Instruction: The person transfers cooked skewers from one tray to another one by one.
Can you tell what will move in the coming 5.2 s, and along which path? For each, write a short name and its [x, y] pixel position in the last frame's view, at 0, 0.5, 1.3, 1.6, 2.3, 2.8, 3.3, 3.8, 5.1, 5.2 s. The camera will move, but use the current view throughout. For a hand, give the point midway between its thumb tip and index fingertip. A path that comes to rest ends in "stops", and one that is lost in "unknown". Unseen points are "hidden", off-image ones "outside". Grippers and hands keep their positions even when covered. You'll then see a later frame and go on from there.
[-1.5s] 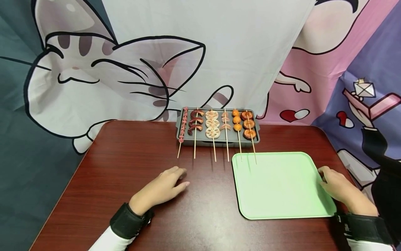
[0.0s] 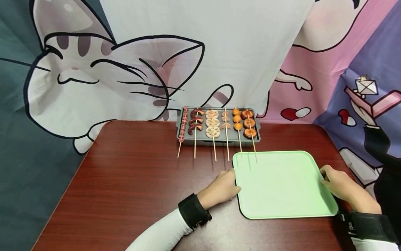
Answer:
light green plastic tray: [284, 184] [282, 183] [273, 183] [270, 183] [261, 183] [256, 183] [249, 183] [241, 183] [221, 182] [221, 181]
left hand: [234, 179] [230, 177] [221, 175] [218, 176] [211, 177] [205, 174] [199, 177] [192, 178] [175, 173] [174, 172]
right hand: [317, 177] [315, 179] [307, 180] [304, 180] [296, 182] [290, 182] [283, 183] [276, 182] [258, 180] [257, 180]

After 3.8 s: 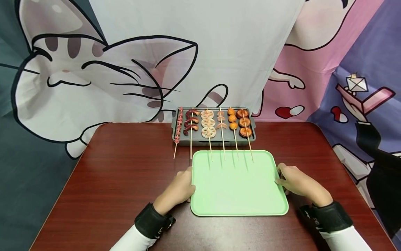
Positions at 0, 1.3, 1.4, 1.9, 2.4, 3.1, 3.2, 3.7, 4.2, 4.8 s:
light green plastic tray: [238, 183] [218, 182] stops
left hand: [189, 179] [172, 174] [171, 173] [171, 174] [171, 175] [170, 178] stops
right hand: [272, 181] [254, 179] [254, 179] [253, 179] [254, 171] [249, 155] [249, 154] [244, 153] stops

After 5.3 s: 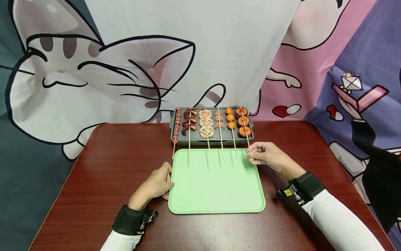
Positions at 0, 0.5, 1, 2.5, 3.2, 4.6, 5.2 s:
brown mushroom skewer: [245, 131] [247, 135] [248, 141] [254, 167] [253, 178] [253, 182] [253, 182]
right hand: [243, 154] [244, 161] [244, 169] [252, 199] [254, 211] [256, 214] [256, 215]

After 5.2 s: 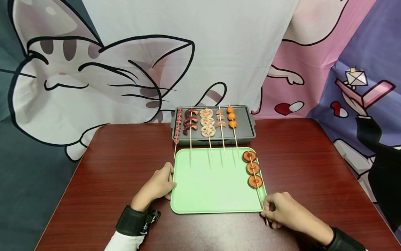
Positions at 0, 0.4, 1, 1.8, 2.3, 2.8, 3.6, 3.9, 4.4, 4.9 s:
right hand: [259, 215] [260, 201] [251, 167] [238, 149] [232, 147] [232, 148] [231, 149] [232, 150] [231, 154] [234, 162]

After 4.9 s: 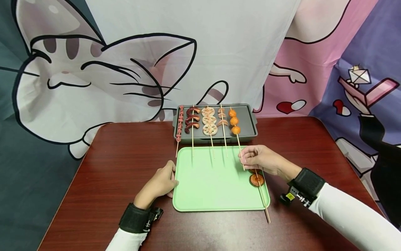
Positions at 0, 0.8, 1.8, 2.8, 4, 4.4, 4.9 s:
orange meatball skewer: [236, 130] [240, 139] [244, 155] [243, 171] [243, 176] stops
right hand: [235, 160] [239, 174] [245, 194] [247, 211] [245, 212] [246, 213] [245, 209]

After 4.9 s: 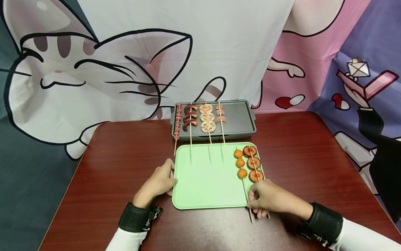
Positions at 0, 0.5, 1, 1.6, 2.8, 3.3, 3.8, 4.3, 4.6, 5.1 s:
pink shrimp skewer: [222, 119] [222, 119] [222, 119] [222, 119] [222, 119] [222, 118] [226, 120] [226, 126] [228, 132] [228, 143]
right hand: [245, 206] [242, 182] [234, 153] [225, 141] [218, 145] [220, 145] [224, 150] [225, 160] [228, 167] [228, 181]

